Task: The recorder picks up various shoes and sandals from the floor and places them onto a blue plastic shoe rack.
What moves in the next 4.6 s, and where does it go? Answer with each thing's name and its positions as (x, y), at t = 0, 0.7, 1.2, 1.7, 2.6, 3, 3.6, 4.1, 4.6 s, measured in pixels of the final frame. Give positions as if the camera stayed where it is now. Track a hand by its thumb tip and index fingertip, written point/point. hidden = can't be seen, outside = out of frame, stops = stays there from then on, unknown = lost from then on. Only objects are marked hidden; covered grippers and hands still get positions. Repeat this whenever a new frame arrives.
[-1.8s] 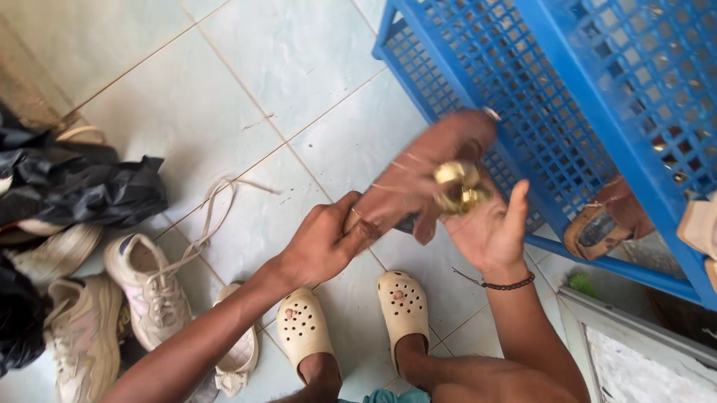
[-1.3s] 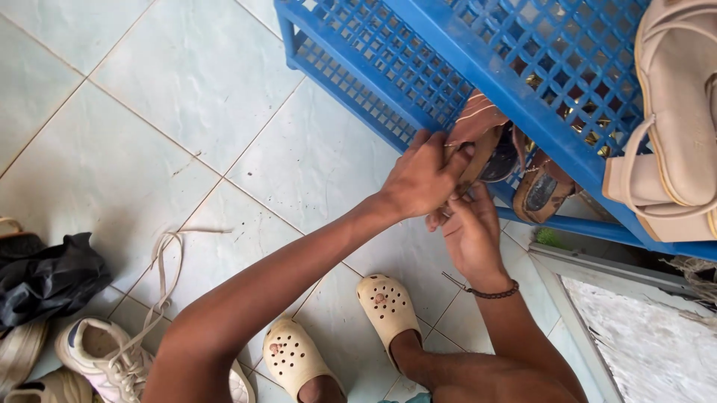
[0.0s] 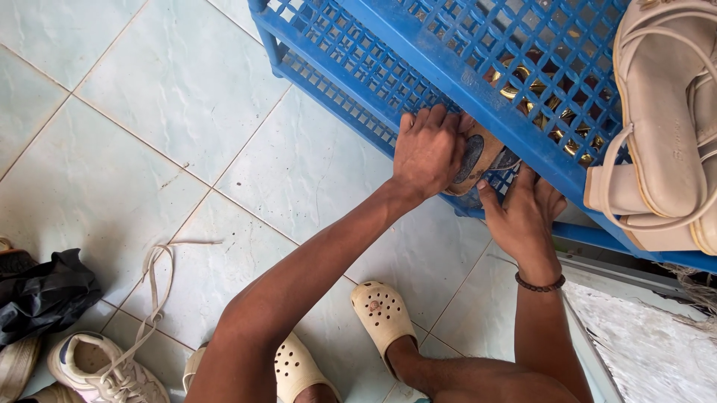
brown heeled sandal with gold ornament: (479, 151) (487, 157) (483, 137) (486, 106) stops
white and pink sneaker with loose laces: (110, 373) (110, 373) (110, 373) (110, 373) (92, 402) (122, 393) (202, 347) (232, 275) (246, 247)
left hand: (460, 137)/(457, 125) (473, 148)/(471, 132) (464, 151)/(459, 111) (312, 238)/(307, 216) outside/(93, 399) outside/(97, 398) (164, 384)/(159, 360) (103, 342)/(73, 325) (122, 304)/(49, 295)
right hand: (478, 191)/(527, 148) (483, 188)/(541, 159) (460, 215)/(502, 168) (316, 273)/(307, 234) (231, 362)/(216, 331) (229, 368)/(214, 338) (193, 284)/(191, 277) (248, 252)/(241, 238) (280, 232)/(271, 217)

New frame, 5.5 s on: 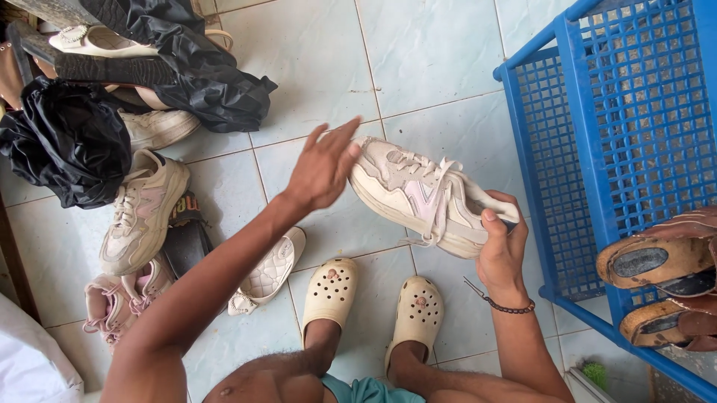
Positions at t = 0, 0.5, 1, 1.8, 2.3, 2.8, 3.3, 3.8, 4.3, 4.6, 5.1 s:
white and pink sneaker with loose laces: (429, 197) (433, 202) (410, 180) (405, 246) (412, 250) (416, 243) (432, 230) (418, 247) (418, 228) (418, 225) (403, 244)
left hand: (356, 148)/(357, 117) (350, 128)/(355, 117) (328, 147)/(383, 135) (389, 175)/(441, 211) (399, 187)/(408, 226) (408, 196)/(412, 209) (414, 201)/(414, 194) (400, 178)/(416, 211) (390, 166)/(399, 211) (383, 161)/(403, 197) (388, 174)/(434, 222)
right hand: (490, 211)/(482, 194) (494, 225)/(490, 205) (461, 249)/(473, 218) (465, 259)/(440, 178) (449, 236)/(434, 172) (475, 201)/(479, 150) (477, 208)/(486, 154) (474, 222)/(477, 153) (463, 233)/(479, 164) (464, 220)/(491, 153) (486, 216)/(472, 159)

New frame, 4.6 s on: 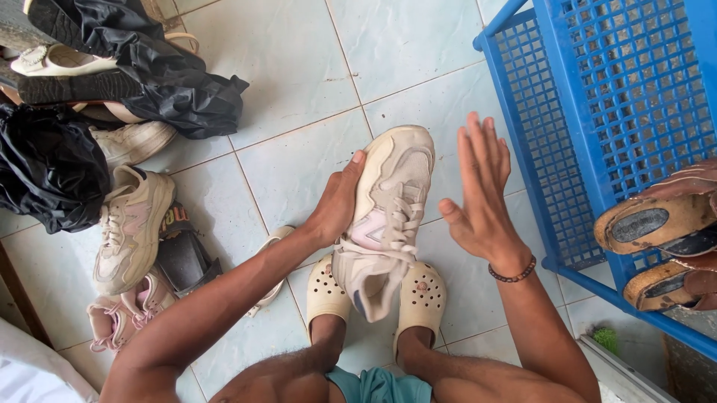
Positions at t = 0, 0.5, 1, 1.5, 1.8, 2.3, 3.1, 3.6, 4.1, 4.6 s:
white and pink sneaker with loose laces: (385, 221) (363, 246) (357, 248) (353, 244) (360, 233) (356, 245) (359, 199) (365, 209) (386, 201) (402, 189)
left hand: (356, 153)/(385, 186) (363, 166)/(418, 208) (367, 169)/(416, 216) (357, 183)/(402, 193) (365, 157)/(417, 192) (379, 173)/(415, 204) (330, 157)/(386, 164) (370, 143)/(417, 160) (360, 137)/(391, 164) (371, 141)/(389, 141)
right hand: (442, 204)/(464, 130) (465, 198)/(447, 138) (483, 210)/(448, 145) (456, 214)/(450, 136) (407, 299)/(397, 217) (448, 273)/(432, 185) (411, 233)/(423, 156) (425, 230)/(430, 144) (445, 226)/(438, 148) (441, 234)/(401, 193)

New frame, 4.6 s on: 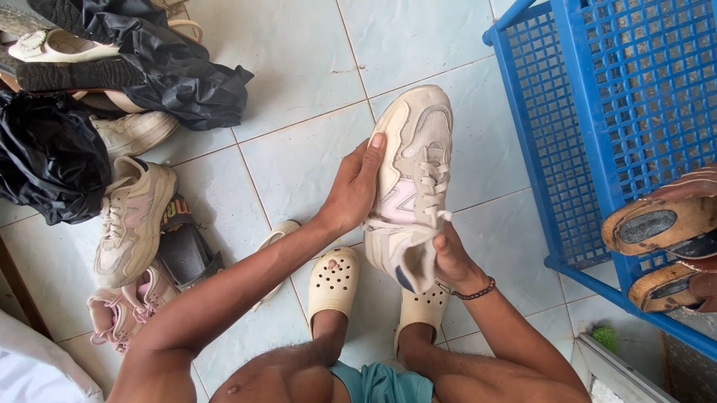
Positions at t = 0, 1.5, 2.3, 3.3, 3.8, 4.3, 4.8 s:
white and pink sneaker with loose laces: (409, 187) (452, 170) (475, 158) (503, 158) (569, 111) outside outside
left hand: (380, 137)/(397, 139) (410, 220)/(416, 163) (399, 203)/(403, 218) (452, 239)/(436, 151) (471, 206)/(485, 108) outside outside
right hand: (448, 234)/(407, 192) (459, 208)/(444, 182) (455, 205)/(478, 158) (457, 217)/(485, 164) (488, 228)/(526, 156) outside (673, 55)/outside

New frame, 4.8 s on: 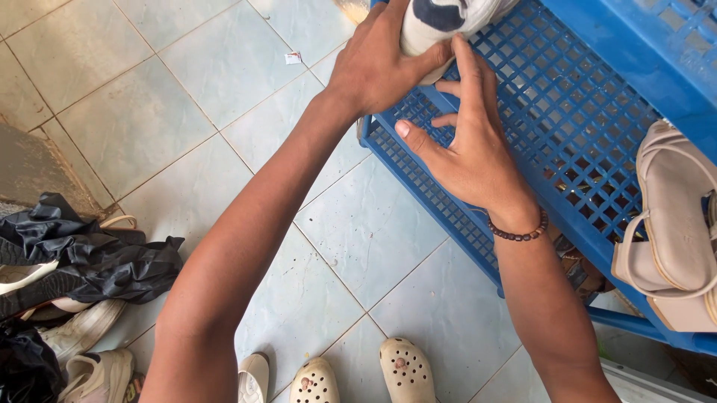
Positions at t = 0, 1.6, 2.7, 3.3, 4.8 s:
white and pink sneaker with loose laces: (454, 25) (415, 23) (430, 15) (422, 17) (422, 18)
left hand: (457, 46)/outside outside outside outside outside
right hand: (400, 130)/(461, 46) (389, 51)/outside outside outside outside

